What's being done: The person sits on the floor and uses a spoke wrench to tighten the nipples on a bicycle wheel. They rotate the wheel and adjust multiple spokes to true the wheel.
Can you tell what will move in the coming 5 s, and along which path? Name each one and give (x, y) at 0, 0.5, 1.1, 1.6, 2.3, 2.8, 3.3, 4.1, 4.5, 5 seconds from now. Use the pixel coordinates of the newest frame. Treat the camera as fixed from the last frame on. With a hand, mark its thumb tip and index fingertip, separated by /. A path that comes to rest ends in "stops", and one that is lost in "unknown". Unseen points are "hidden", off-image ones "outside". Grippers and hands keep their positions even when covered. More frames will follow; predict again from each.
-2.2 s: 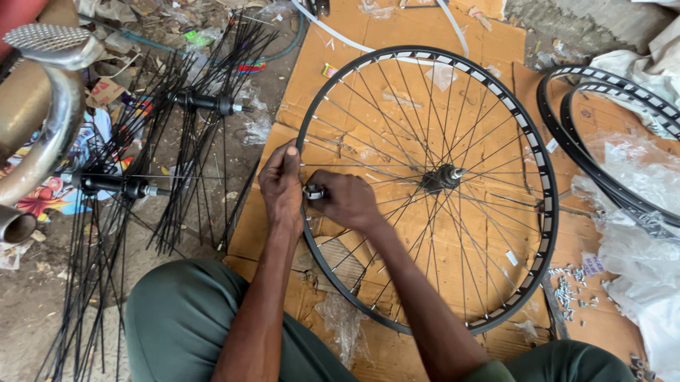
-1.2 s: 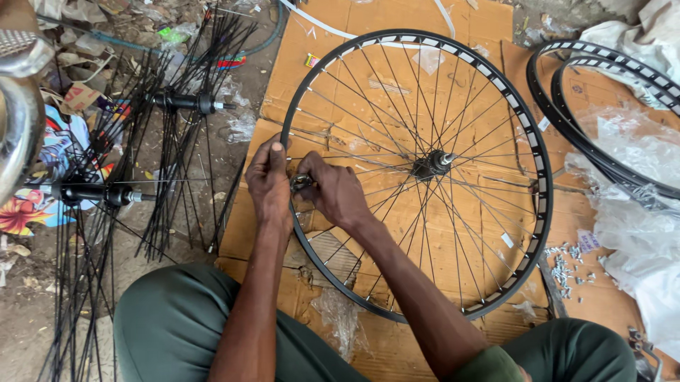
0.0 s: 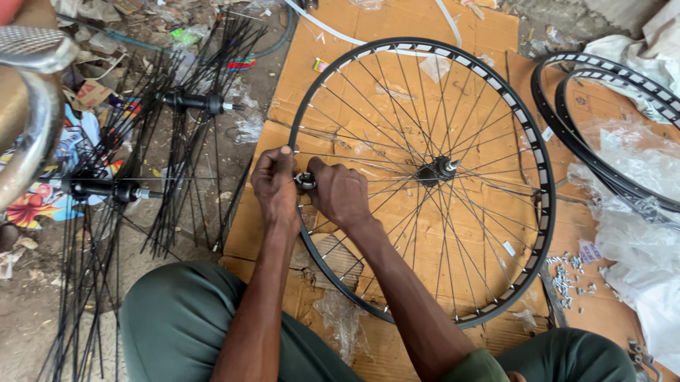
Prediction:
round silver spoke wrench: (305, 180) (306, 178) (303, 178) (302, 181) (320, 199) (314, 201) (310, 152) stops
right hand: (313, 190)/(319, 170) (305, 190)/(318, 173) (301, 193)/(310, 188) (308, 164)/(320, 173) (324, 213)/(318, 189) (314, 220)/(317, 200) (310, 163)/(314, 141) (314, 161)/(326, 146) (309, 155)/(325, 146) (306, 164)/(315, 153)

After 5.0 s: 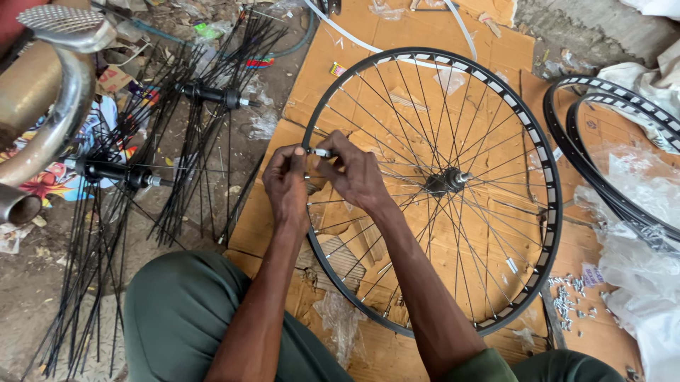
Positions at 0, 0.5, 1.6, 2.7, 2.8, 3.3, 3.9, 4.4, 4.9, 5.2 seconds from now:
round silver spoke wrench: (321, 153) (326, 157) (317, 177) (329, 174) (340, 185) (317, 191) (319, 146) (316, 170) (319, 167) (315, 170)
left hand: (298, 151)/(307, 154) (300, 150)/(307, 154) (296, 145)/(289, 180) (296, 145)/(290, 176) (297, 144)/(291, 177) (297, 142)/(297, 165) (301, 146)/(310, 152) (297, 145)/(294, 175) stops
right hand: (315, 165)/(325, 155) (321, 156)/(325, 147) (322, 169)/(327, 172) (326, 187)/(334, 166) (337, 198)/(338, 171) (322, 202)/(328, 186) (314, 155)/(329, 149) (320, 176)/(318, 159) (318, 176)/(323, 166) (318, 167)/(330, 172)

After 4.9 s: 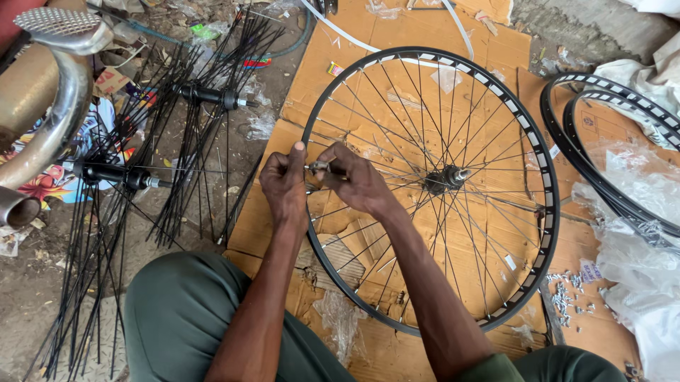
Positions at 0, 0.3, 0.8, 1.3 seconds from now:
round silver spoke wrench: (318, 167) (313, 170) (311, 171) (316, 189)
right hand: (316, 175)/(322, 165) (316, 166)/(328, 172) (312, 183)/(322, 176) (318, 180)/(327, 182)

